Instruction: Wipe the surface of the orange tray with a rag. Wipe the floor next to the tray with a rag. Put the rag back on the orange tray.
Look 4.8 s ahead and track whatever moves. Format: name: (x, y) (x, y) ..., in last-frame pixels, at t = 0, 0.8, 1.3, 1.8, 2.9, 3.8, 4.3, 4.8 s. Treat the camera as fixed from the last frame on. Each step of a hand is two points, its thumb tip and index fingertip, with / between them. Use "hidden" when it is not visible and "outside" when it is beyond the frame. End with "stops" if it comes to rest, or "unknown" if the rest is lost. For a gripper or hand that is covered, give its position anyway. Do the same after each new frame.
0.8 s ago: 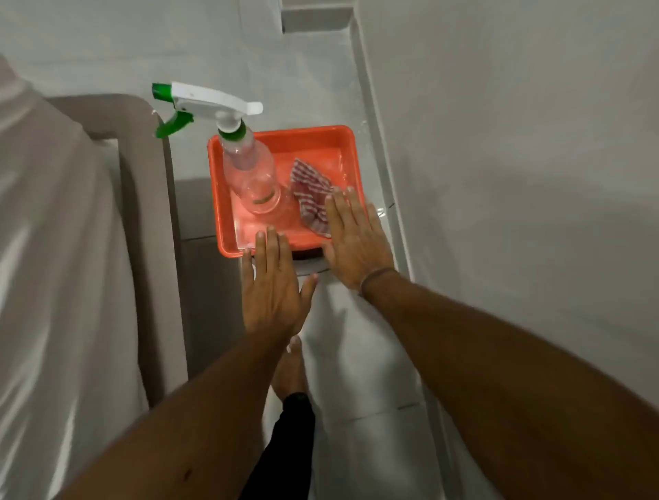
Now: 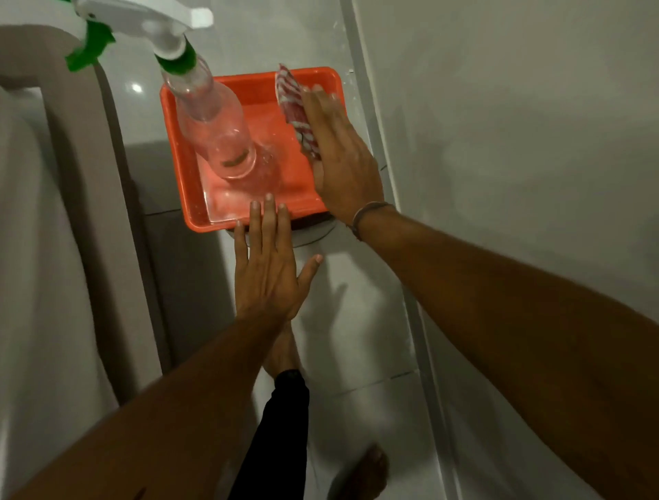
red and white checkered rag: (299, 113) (368, 334) (373, 308) (391, 305) (391, 286) (424, 427) (449, 419) (296, 94)
left hand: (317, 251)/(275, 204) (347, 357)/(324, 322) (343, 351)/(329, 319) (341, 351)/(327, 321) (340, 352)/(327, 320) (342, 364)/(322, 332) (351, 400)/(313, 350) (301, 213)/(264, 172)
right hand: (311, 142)/(320, 93) (360, 346)/(376, 321) (364, 314)/(373, 294) (384, 314)/(393, 296) (379, 294)/(392, 279) (424, 453)/(421, 433) (453, 422)/(440, 391) (316, 124)/(299, 98)

